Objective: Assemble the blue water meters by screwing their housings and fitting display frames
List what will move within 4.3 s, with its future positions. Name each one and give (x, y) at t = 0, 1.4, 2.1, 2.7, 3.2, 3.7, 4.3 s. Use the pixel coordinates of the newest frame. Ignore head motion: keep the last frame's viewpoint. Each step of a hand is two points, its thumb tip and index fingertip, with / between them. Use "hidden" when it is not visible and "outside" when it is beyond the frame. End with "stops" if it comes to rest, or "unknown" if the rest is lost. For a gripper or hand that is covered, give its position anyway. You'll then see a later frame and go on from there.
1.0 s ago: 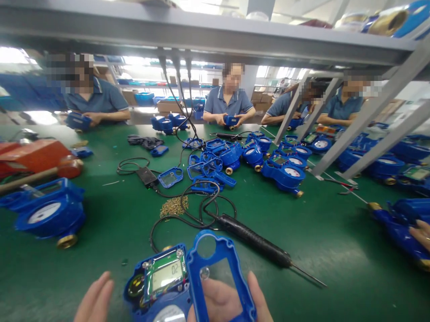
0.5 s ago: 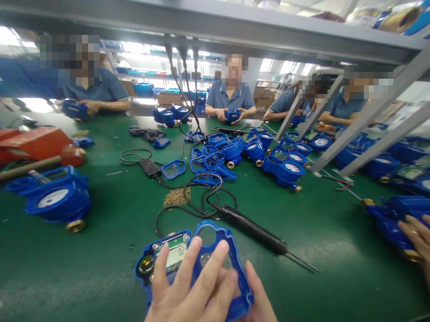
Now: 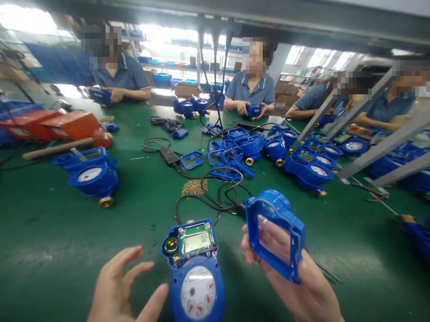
blue display frame cover: (274, 235) (190, 243) (190, 239) (191, 240) (191, 242) (189, 240) (188, 244)
right hand: (300, 259)/(261, 221) (199, 258)/(182, 227) (196, 223)/(196, 205) (200, 209)/(194, 222) (199, 213)/(195, 223) (205, 209)/(197, 222) (216, 195)/(198, 206)

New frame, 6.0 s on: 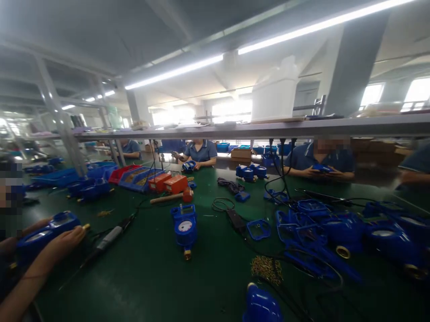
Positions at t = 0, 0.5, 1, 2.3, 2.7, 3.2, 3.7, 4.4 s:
blue water meter: (262, 309) (256, 301) outside outside outside outside (236, 285) (254, 299)
left hand: (134, 251)/(122, 221) (103, 209)/(89, 254) outside outside outside outside (126, 225)/(128, 225) (119, 214)/(96, 221)

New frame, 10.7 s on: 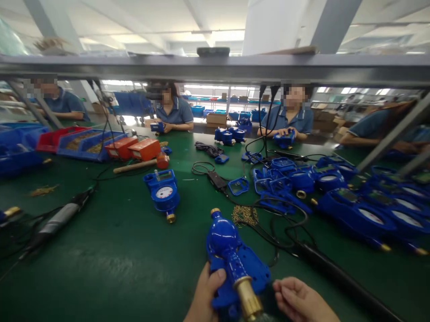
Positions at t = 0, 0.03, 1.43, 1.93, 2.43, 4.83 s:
blue water meter: (232, 264) (231, 261) (223, 258) (219, 254) (223, 262) hidden
black electric screwdriver: (343, 279) (343, 279) (343, 279) (343, 279) (334, 270) hidden
left hand: (223, 267)/(229, 260) (224, 267)/(228, 261) (222, 269)/(215, 259) (215, 262)/(215, 257) (216, 266)/(215, 267) unknown
right hand: (276, 287)/(278, 285) (276, 287)/(278, 285) (232, 305)/(243, 314) (255, 257)/(256, 251) (333, 274)/(318, 251) unknown

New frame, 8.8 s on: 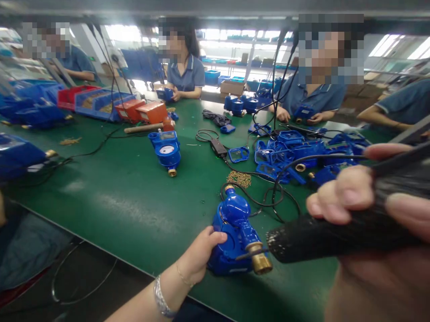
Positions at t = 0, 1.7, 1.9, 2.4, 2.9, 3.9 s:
black electric screwdriver: hidden (290, 264) (338, 255) (275, 197) (266, 199) (251, 201)

